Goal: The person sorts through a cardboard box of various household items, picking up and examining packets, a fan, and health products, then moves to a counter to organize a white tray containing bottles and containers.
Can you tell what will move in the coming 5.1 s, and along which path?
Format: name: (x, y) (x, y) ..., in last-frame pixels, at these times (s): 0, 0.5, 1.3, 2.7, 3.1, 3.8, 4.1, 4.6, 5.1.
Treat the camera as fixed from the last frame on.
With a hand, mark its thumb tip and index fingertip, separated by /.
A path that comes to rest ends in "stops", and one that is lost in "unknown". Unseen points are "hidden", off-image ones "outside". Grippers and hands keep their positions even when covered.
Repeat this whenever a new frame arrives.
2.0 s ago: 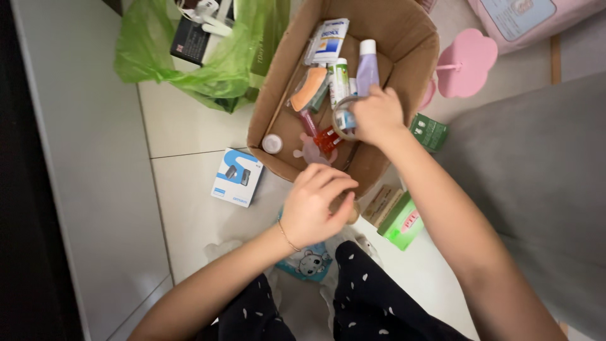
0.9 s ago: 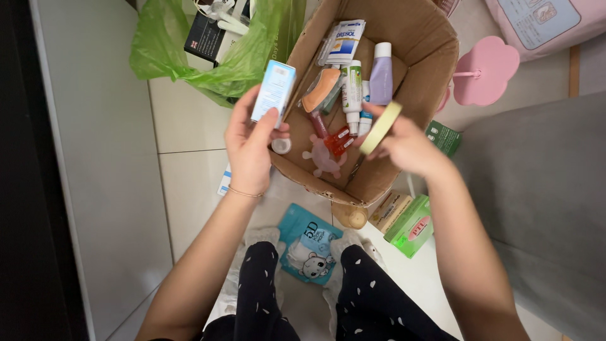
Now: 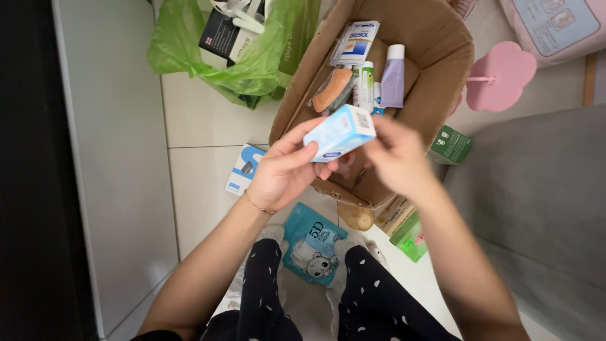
small light blue carton: (339, 133) (366, 138) (362, 148) (388, 124) (413, 58) (406, 66) (412, 65) (422, 63) (422, 63)
white spray bottle with green label: (363, 85) (363, 85) (363, 85) (363, 85) (363, 85) (363, 85) (363, 85) (361, 93) (378, 81)
left hand: (311, 144)/(330, 119) (340, 162)/(339, 129) (336, 159)/(333, 138) (334, 164)/(336, 130) (287, 139)/(285, 124) (296, 138)/(296, 128) (295, 139)/(296, 128) (296, 144)/(297, 132) (321, 145)/(323, 133)
right hand: (356, 141)/(351, 131) (389, 139)/(382, 118) (386, 150)/(381, 132) (381, 134)/(398, 103) (428, 62)/(438, 39) (421, 69)/(425, 50) (394, 74)/(407, 62) (361, 96)/(380, 92) (375, 99)/(396, 100)

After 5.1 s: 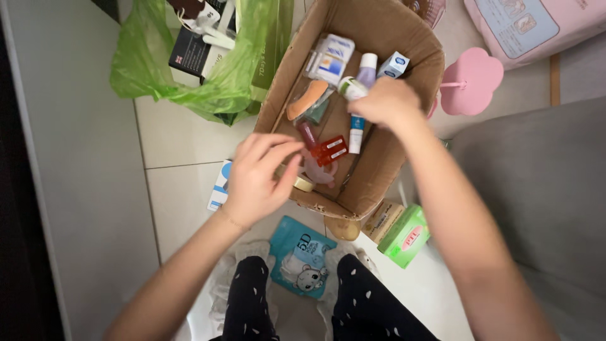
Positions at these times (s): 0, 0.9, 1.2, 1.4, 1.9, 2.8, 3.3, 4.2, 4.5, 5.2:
white spray bottle with green label: (352, 90) (398, 44) (393, 51) (396, 51) (390, 48) stops
lavender tube with white cap: (366, 70) (360, 63) (379, 43) (384, 38) (367, 39) stops
white and blue Oresol packets: (330, 59) (330, 59) (330, 59) (330, 59) (330, 59) (329, 46) (321, 39) (317, 37) (328, 30) outside
left hand: (297, 158)/(299, 146) (352, 69)/(349, 61) (373, 35)/(379, 32) (375, 31)/(387, 28) unknown
right hand: (353, 106)/(373, 106) (408, 57)/(414, 30) (409, 47)/(407, 32) (411, 50)/(413, 32) (425, 26)/(431, 11) (328, 58)/(334, 64) (310, 56)/(322, 55) (300, 76)/(329, 24) (307, 65)/(326, 28) outside

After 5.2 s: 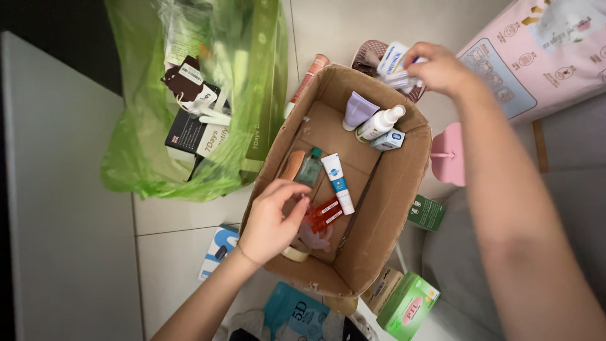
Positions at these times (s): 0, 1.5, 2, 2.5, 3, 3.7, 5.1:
pink spray can with white cap: (306, 83) (306, 83) (296, 94) (293, 96) (292, 25) (304, 146) (327, 87)
white and blue ointment tube: (337, 183) (337, 183) (337, 183) (337, 183) (337, 183) hidden (334, 165)
small green bottle: (309, 169) (309, 169) (309, 169) (309, 169) (309, 169) (309, 169) (320, 154)
left hand: (304, 200)/(307, 190) (324, 260)/(313, 255) (321, 272)/(310, 252) (319, 268)/(308, 248) (321, 260)/(315, 236) (312, 148)/(294, 137) (315, 170)/(317, 157)
right hand: (411, 69)/(407, 66) (419, 47)/(418, 47) (305, 62)/(317, 36) (292, 71)/(302, 72) (299, 23)/outside (346, 171)/(334, 164) (337, 192)/(347, 169)

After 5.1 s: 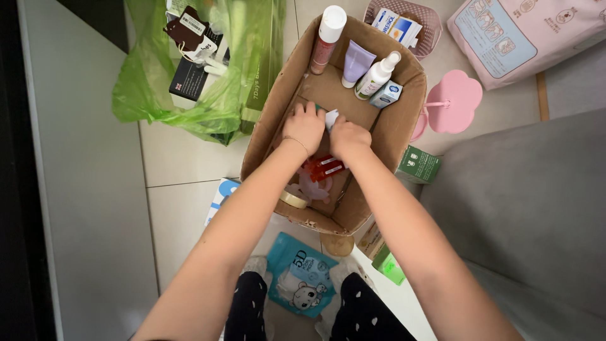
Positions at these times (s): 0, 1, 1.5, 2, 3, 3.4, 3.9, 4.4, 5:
white and blue ointment tube: (332, 121) (343, 53) stops
small green bottle: (319, 111) (317, 91) (322, 73) stops
red plastic ampoule pack: (325, 168) (325, 168) (325, 168) (321, 166) (441, 190) (410, 250) (407, 260) stops
small dark pink cosmetic tube: (302, 154) (302, 154) (302, 154) (302, 154) (302, 154) (302, 154) (302, 154) (302, 154) (331, 128)
left hand: (315, 128)/(316, 115) (322, 106)/(307, 82) (330, 84)/(308, 56) (317, 93)/(305, 69) (302, 145)/(306, 126) (295, 146)/(298, 132) (267, 141)/(268, 131) (266, 145)/(267, 136) (268, 148)/(270, 140)
right hand: (336, 147)/(346, 126) (333, 72)/(350, 63) (355, 92)/(357, 86) (340, 171)/(332, 157) (428, 197)/(433, 173) (400, 252)/(431, 239) (342, 181)/(348, 154) (327, 188)/(313, 172) (336, 141)/(340, 122)

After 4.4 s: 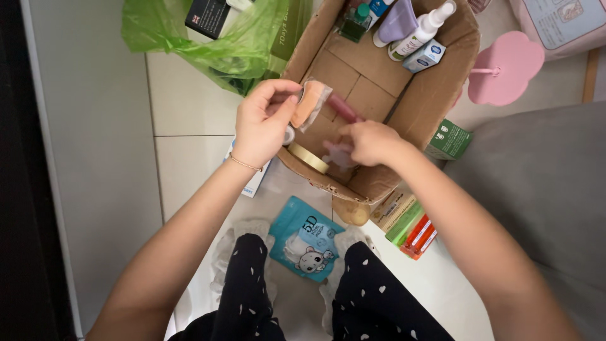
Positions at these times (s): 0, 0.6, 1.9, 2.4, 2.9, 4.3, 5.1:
small dark pink cosmetic tube: (343, 109) (359, 88) outside outside stops
orange sponge in clear wrapper: (309, 104) (309, 104) (309, 104) (309, 104) (316, 87) (328, 66) (328, 66)
small round white jar: (287, 135) (287, 135) (287, 135) (287, 135) (287, 135) (294, 123) (379, 78)
left hand: (294, 98)/(297, 88) (297, 101)/(300, 92) (294, 97)/(297, 87) (283, 91)/(286, 82) (289, 98)/(291, 89) stops
right hand: (350, 155)/(336, 136) (363, 105)/(369, 85) (480, 10)/outside (352, 51)/(352, 49) (329, 77)/(338, 80) (297, 138)/(297, 101) (400, 81)/(408, 51)

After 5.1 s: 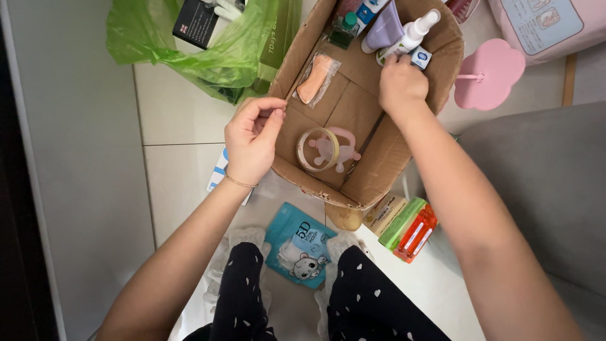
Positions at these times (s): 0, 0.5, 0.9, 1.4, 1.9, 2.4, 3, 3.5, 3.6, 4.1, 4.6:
roll of pale yellow tape: (318, 150) (318, 150) (318, 150) (318, 150) (324, 119) (331, 84) (329, 131) (322, 142) (324, 143) (320, 140) (319, 141)
small round white jar: (368, 88) (426, 57) (424, 54) (435, 55) stops
pink silicone teether: (334, 150) (334, 150) (334, 150) (334, 150) (350, 139) (367, 70) (358, 69) (328, 68) (321, 74) (320, 73) (323, 63)
left hand: (280, 111)/(282, 105) (284, 113)/(286, 106) (284, 114)/(286, 107) (287, 114)/(290, 107) (343, 162)/(328, 118) (350, 99)/(326, 60) (342, 146)/(325, 90) (332, 169)/(320, 115) (333, 170)/(322, 116) (327, 167)/(316, 112) (326, 168)/(317, 112)
right hand: (389, 90)/(396, 61) (428, 71)/(447, 46) (422, 71)/(438, 55) (363, 158)/(355, 113) (358, 137)/(357, 128) (375, 82)/(374, 76) (369, 85)/(363, 67) (347, 72)/(327, 85) (335, 81)/(322, 92) (319, 82)/(315, 84) (330, 72)/(326, 74)

